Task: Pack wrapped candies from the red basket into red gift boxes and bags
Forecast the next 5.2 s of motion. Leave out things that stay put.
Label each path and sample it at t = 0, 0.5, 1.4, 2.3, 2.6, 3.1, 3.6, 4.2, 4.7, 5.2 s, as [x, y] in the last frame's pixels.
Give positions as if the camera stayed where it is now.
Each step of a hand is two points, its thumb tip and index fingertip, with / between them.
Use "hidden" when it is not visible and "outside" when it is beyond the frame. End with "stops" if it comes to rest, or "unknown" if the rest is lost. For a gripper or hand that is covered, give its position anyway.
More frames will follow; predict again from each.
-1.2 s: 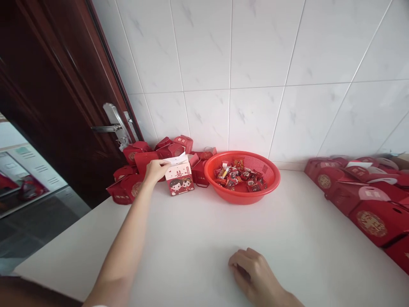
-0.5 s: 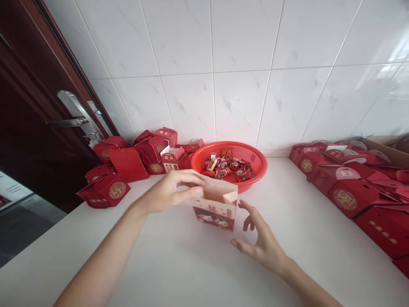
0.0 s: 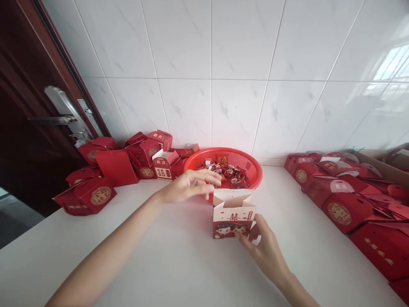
cream and red gift box with cartoon couple: [233, 216] [227, 214] [227, 214] [227, 214] [227, 214] [230, 228] [231, 224] stops
flat red candy packet with cartoon print: hidden hidden [226, 164] [282, 204] [277, 204] [273, 205] [271, 205] stops
left hand: [216, 188]/[221, 187] [212, 191]/[220, 172] [228, 171]/[230, 157] [299, 224]/[277, 204] [254, 159]/[248, 159] [234, 213]/[240, 207] [205, 192]/[209, 183] [226, 166]/[233, 159] [232, 191]/[244, 182] [228, 174]/[228, 174]
right hand: [241, 229]/[243, 225] [239, 238]/[237, 222] [254, 231]/[246, 213] [269, 215]/[269, 208] [273, 209]/[270, 204] [272, 207]/[268, 205] [270, 207]/[265, 202] stops

